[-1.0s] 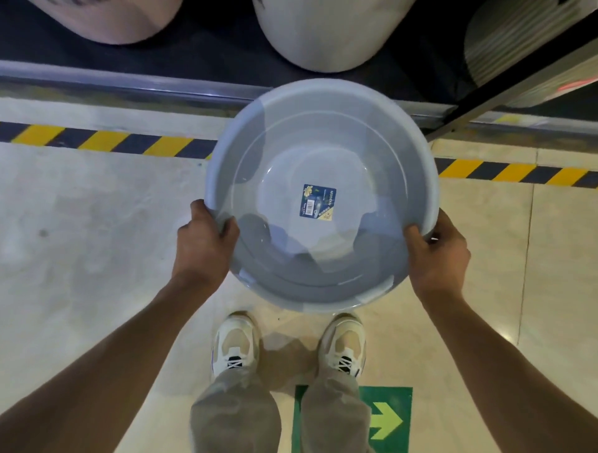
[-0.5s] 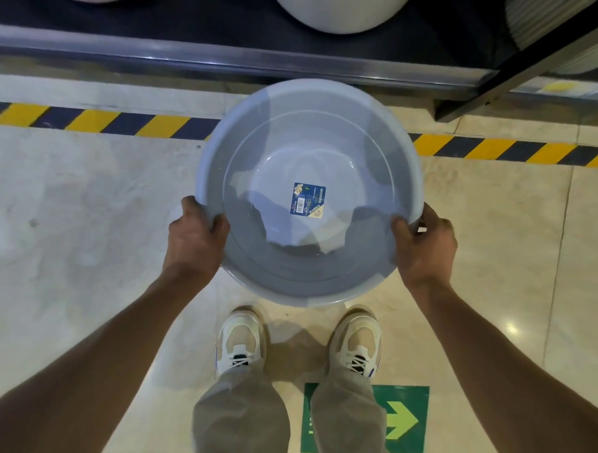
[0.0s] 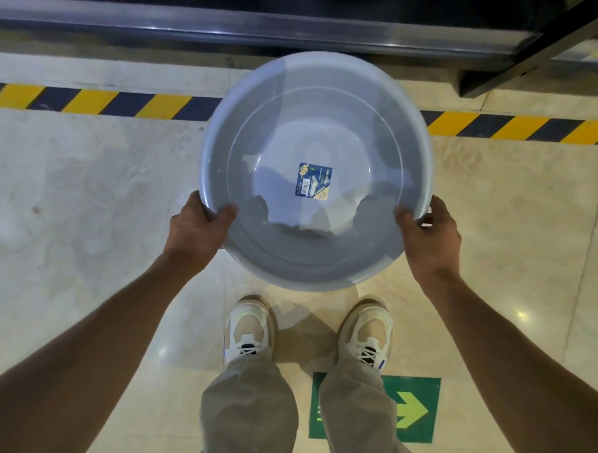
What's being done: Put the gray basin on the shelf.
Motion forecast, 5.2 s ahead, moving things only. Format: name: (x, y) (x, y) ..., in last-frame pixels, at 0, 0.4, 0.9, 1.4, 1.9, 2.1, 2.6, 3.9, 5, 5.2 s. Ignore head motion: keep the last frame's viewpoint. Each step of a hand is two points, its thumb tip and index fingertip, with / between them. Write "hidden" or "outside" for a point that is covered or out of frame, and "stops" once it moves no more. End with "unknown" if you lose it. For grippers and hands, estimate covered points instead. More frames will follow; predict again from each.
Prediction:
gray plastic basin: (316, 173) (315, 176) (290, 149) hidden hidden hidden hidden hidden hidden hidden
left hand: (237, 205)/(219, 205) (232, 211)/(219, 205) (42, 242)/(55, 253) unknown
right hand: (402, 207)/(407, 203) (393, 223)/(401, 206) (501, 246)/(494, 192) unknown

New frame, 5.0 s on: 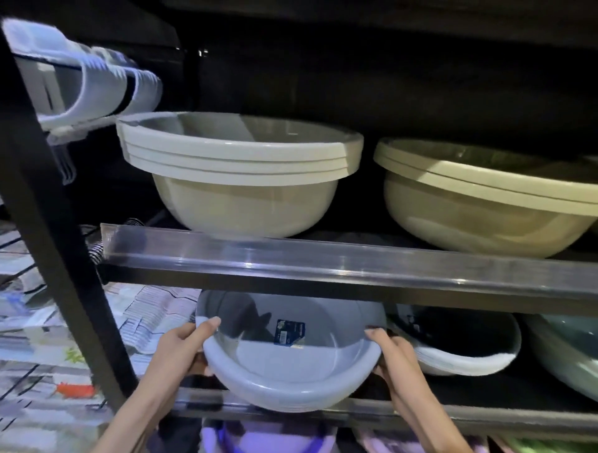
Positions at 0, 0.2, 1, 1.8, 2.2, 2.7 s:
gray plastic basin: (292, 344) (288, 339) (284, 345) (283, 334) (284, 329) (283, 327)
left hand: (217, 322)/(217, 340) (215, 321)/(209, 340) (218, 334)/(221, 340) (225, 333)/(223, 337) (226, 328)/(218, 334) (224, 327)/(217, 336)
right hand: (364, 331)/(365, 343) (361, 329)/(365, 339) (346, 340)/(351, 345) (338, 344)/(343, 352) (337, 337)/(341, 348) (344, 340)/(355, 357)

